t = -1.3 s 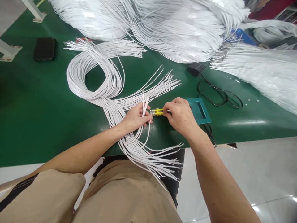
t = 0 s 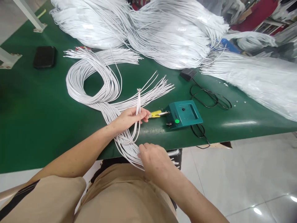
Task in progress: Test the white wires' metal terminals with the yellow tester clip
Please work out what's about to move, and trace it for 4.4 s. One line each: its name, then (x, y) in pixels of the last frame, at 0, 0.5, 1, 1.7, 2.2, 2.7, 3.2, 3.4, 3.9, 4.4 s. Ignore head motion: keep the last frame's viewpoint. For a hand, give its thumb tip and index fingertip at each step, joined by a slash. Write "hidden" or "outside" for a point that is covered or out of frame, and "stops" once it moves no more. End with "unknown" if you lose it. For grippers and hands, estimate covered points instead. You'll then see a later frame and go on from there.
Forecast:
small bunch of white wires: (138, 108) (137, 107) (141, 110) (139, 108) (139, 108) (142, 113) (141, 113) (140, 111) (140, 112) (142, 114)
white wire with metal terminal: hidden (145, 128) (147, 131) (143, 132) (142, 131) (143, 132) (142, 132) (141, 132) (145, 133) (147, 134)
left hand: (148, 113)/(150, 115) (148, 113)/(153, 114) (150, 122)/(149, 107) (148, 115)/(143, 109) (148, 117)/(143, 112) (148, 117)/(153, 110) (148, 117)/(151, 110) (148, 117)/(151, 110) (148, 117)/(148, 109) (149, 120)/(149, 112)
right hand: (145, 152)/(145, 155) (150, 107)/(150, 111) (145, 109)/(148, 109) (149, 110)/(155, 117) (150, 104)/(149, 113) (151, 113)/(150, 113) (149, 111)/(148, 115) (151, 113)/(149, 118) (160, 114)/(158, 116) (163, 112)/(159, 114)

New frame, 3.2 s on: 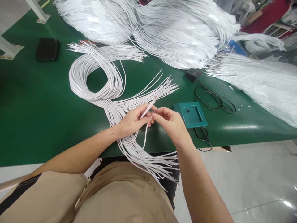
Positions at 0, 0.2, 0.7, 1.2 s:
right hand: (154, 112)/(153, 116) (156, 114)/(154, 119) (165, 114)/(162, 116) (167, 113)/(163, 115)

